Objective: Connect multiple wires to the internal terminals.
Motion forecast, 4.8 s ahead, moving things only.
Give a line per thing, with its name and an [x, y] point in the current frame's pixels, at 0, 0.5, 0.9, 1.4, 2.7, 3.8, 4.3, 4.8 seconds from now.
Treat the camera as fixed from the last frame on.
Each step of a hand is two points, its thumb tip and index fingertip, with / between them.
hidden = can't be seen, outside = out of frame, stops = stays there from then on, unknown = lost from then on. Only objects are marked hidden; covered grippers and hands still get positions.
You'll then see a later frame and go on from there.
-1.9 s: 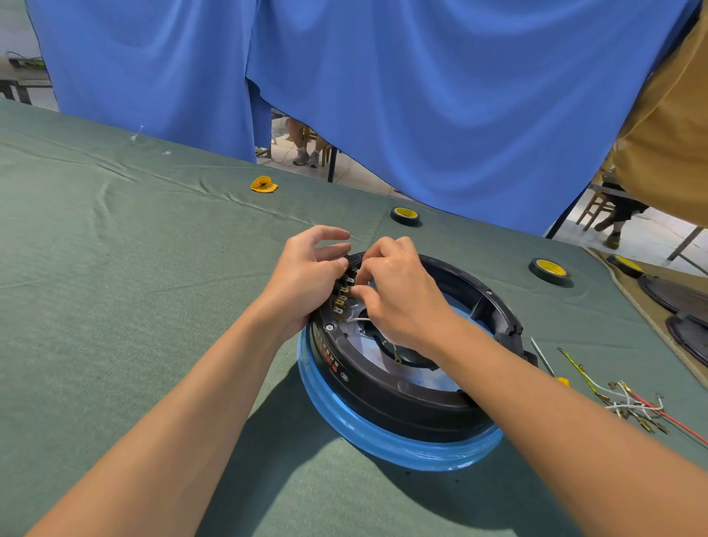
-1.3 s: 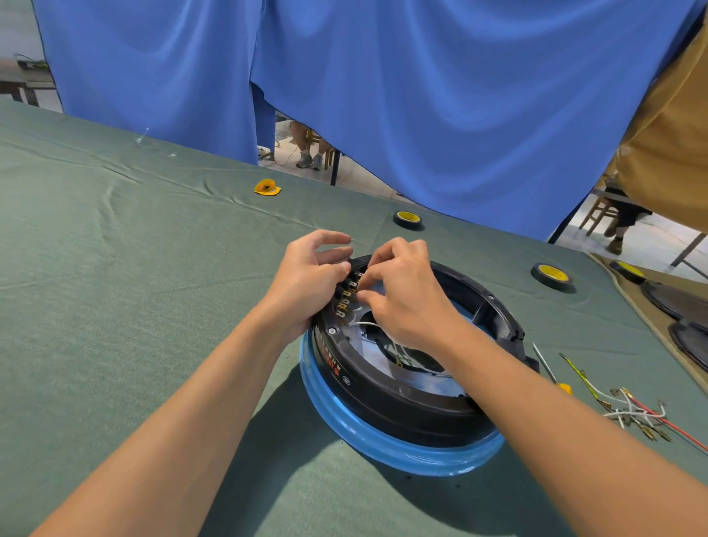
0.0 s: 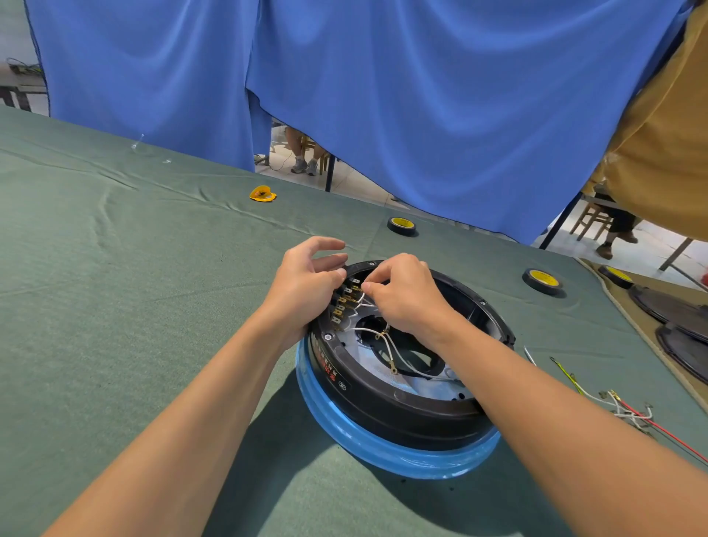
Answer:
white wire with brass terminals: [364, 303] [384, 313] stops
white wire with brass terminals: [631, 414] [631, 414] [631, 414] [631, 414] [565, 347] [565, 346] [614, 386] [584, 363]
branched white jumper wire: [602, 404] [602, 404] [602, 404] hidden [573, 395] [562, 378] [555, 420] [554, 394]
left hand: [341, 273]/[348, 243] [337, 272]/[350, 251] [334, 271]/[362, 256] [540, 320]/[517, 326] [586, 370]/[562, 358] [569, 378]/[555, 390] [579, 401]/[542, 398] [547, 334]/[534, 331]
right hand: [363, 281]/[357, 286] [416, 291]/[412, 298] [466, 294]/[451, 303] [549, 315]/[546, 321] [588, 361]/[591, 361] [586, 382]/[576, 360] [614, 367]/[617, 351] [582, 352]/[577, 354]

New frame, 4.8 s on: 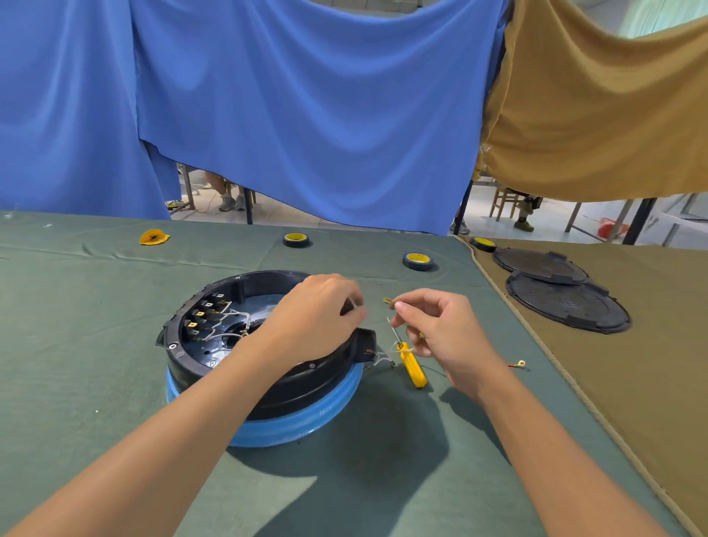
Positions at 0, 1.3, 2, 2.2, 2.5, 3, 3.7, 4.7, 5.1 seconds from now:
white wire with brass terminals: [412, 316] [370, 284] [276, 326] [272, 331] [276, 340] [268, 342] [232, 333] [233, 329] [249, 340]
left hand: [365, 299]/[363, 300] [193, 303]/[206, 288] [194, 300]/[200, 279] [193, 299]/[200, 279] [192, 301]/[198, 278] [192, 299]/[198, 277] [194, 298]/[196, 275] [191, 300]/[202, 281] [230, 294]/[243, 287]
right hand: [397, 306]/[389, 309] [362, 276]/[353, 287] [233, 304]/[229, 310] [222, 314]/[220, 318] [220, 317]/[221, 322] [216, 318]/[217, 321] [214, 314]/[215, 320] [238, 340]/[216, 322] [248, 331]/[248, 329]

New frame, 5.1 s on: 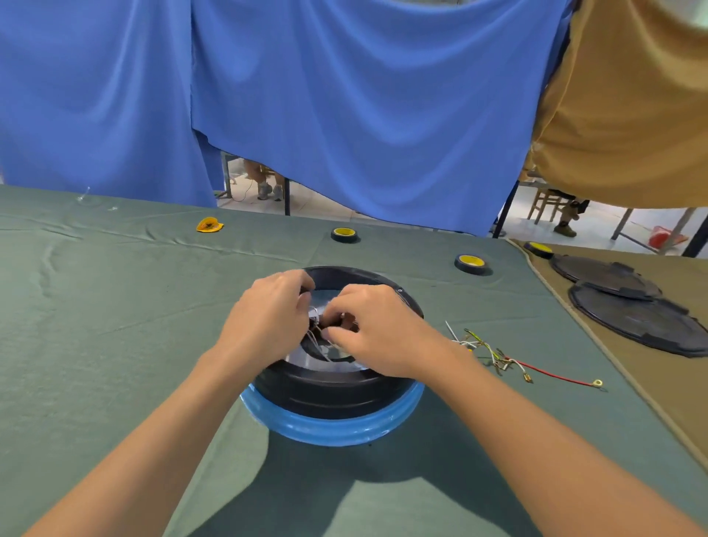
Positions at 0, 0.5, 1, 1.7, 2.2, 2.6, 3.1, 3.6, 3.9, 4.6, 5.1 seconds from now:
white wire with brass terminals: hidden [497, 362] [505, 367] [479, 313] [437, 286] [387, 292] [307, 331] [296, 322] [292, 322] stops
left hand: [299, 288]/[310, 281] [452, 316]/[430, 308] [444, 315]/[428, 313] [462, 316]/[453, 326] [423, 285]/[420, 293] [384, 287]/[389, 296] [247, 265]/[260, 277] [243, 275]/[269, 289] [245, 276]/[267, 295] [248, 294]/[251, 278] [253, 305]/[250, 277]
right hand: [321, 327]/[319, 325] [511, 356]/[499, 349] [508, 356]/[502, 356] [470, 316]/[490, 312] [453, 291]/[450, 277] [393, 295]/[394, 296] [288, 311]/[293, 313] [271, 324]/[277, 326] stops

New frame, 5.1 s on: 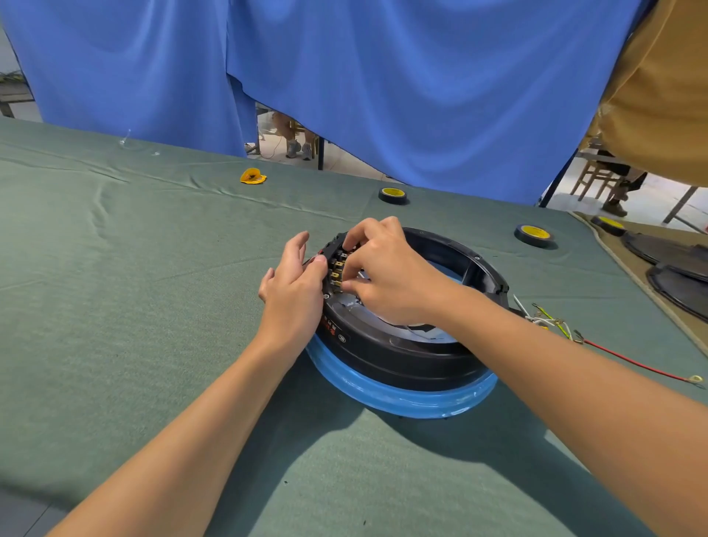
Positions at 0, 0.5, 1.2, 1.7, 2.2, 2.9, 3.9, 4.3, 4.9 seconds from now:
white wire with brass terminals: [354, 281] [349, 280] [349, 280] [352, 281] [388, 312] stops
branched white jumper wire: [542, 322] [542, 322] [542, 322] [542, 322] [542, 322] [542, 322] [568, 303] [574, 260] [501, 247]
left hand: [319, 260]/[310, 230] [321, 259]/[306, 228] [315, 252]/[296, 228] [310, 251]/[308, 247] [308, 244]/[307, 250] [376, 240]/[356, 229] [402, 253]/[385, 261] [417, 239]/[415, 229] [487, 247]/[478, 234]
right hand: [337, 279]/[341, 281] [333, 279]/[336, 277] [337, 279]/[338, 278] [336, 282]/[338, 281] [433, 261]/[428, 270] [561, 282]/[544, 275] [571, 293]/[564, 296] [577, 259]/[577, 242] [484, 240]/[481, 202]

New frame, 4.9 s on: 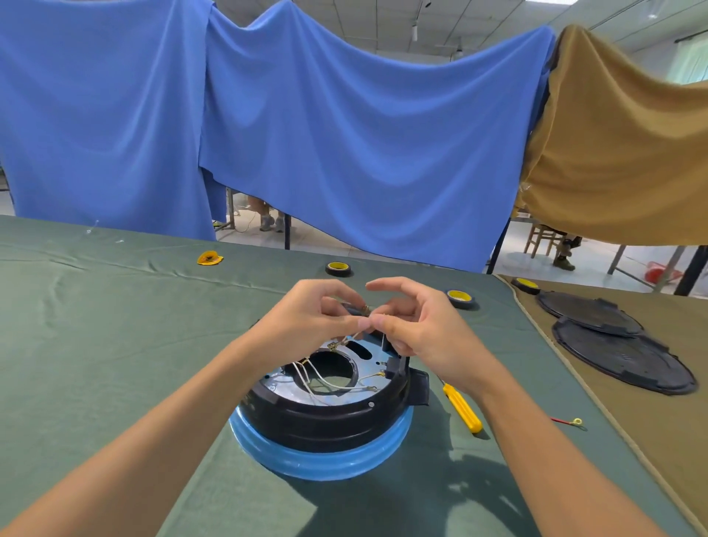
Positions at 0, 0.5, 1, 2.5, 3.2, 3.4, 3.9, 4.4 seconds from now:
branched white jumper wire: [366, 322] [353, 311] [284, 329] [296, 341] [292, 332] [288, 340] stops
left hand: [371, 320]/[367, 310] [350, 307]/[344, 308] [293, 280]/[299, 289] [270, 320]/[276, 309] [268, 320]/[274, 307] [268, 319]/[274, 306] [270, 315]/[270, 296] [269, 315]/[264, 286]
right hand: [367, 315]/[364, 285] [376, 281]/[353, 278] [307, 353]/[296, 345] [300, 327]/[298, 331] [297, 320]/[297, 323] [296, 327]/[297, 331] [291, 325]/[292, 328] [287, 322]/[285, 327]

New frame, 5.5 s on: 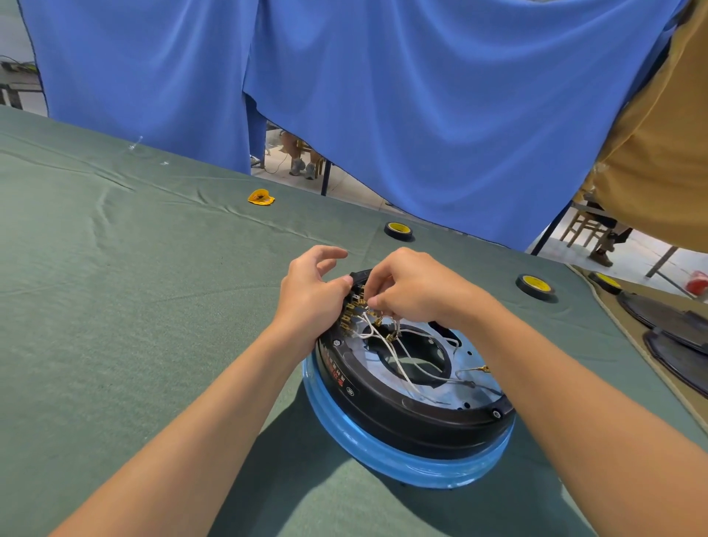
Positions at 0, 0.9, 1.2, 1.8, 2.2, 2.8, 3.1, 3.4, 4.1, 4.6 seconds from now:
left hand: [349, 280]/[351, 252] [347, 279]/[350, 251] [348, 277]/[343, 245] [352, 278]/[340, 242] [349, 278]/[336, 239] [350, 279]/[343, 245] stops
right hand: [373, 298]/[366, 306] [361, 295]/[363, 299] [363, 293]/[365, 291] [357, 288]/[359, 285] [357, 290]/[355, 293] [349, 314]/[354, 310] [365, 304]/[363, 309] [367, 322]/[367, 297] [385, 311]/[386, 319] [378, 304]/[362, 301]

